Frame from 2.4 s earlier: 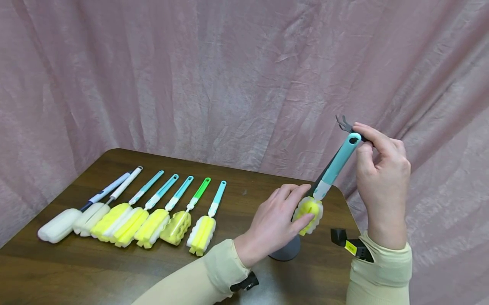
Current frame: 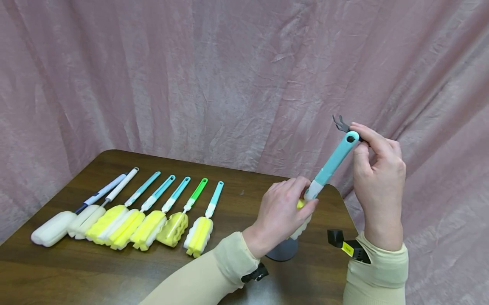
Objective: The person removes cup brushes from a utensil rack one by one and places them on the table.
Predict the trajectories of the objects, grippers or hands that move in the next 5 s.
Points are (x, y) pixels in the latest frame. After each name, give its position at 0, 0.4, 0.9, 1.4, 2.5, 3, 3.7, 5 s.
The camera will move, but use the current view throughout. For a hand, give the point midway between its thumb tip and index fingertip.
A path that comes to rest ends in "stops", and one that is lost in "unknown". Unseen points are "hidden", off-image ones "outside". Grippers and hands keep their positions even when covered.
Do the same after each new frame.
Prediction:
cup brush with light blue handle and yellow-white sponge: (316, 187) (316, 186) (310, 184) (297, 185) (260, 184) (251, 187) (244, 190) (240, 206)
left hand: (310, 196) (309, 195) (305, 194) (293, 194) (259, 191) (252, 192) (244, 194) (241, 199)

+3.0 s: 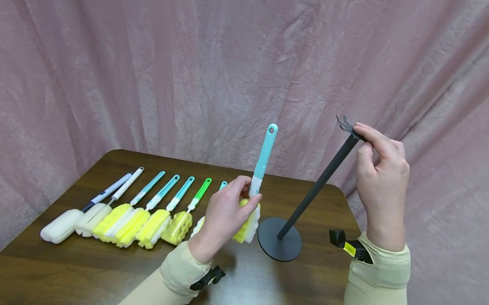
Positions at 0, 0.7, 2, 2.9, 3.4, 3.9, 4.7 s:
cup brush with light blue handle and yellow-white sponge: (255, 186) (248, 189) (244, 205) (239, 216) (238, 218) (236, 221) (231, 222)
left hand: (256, 191) (248, 193) (245, 199) (240, 203) (240, 205) (237, 208) (232, 211)

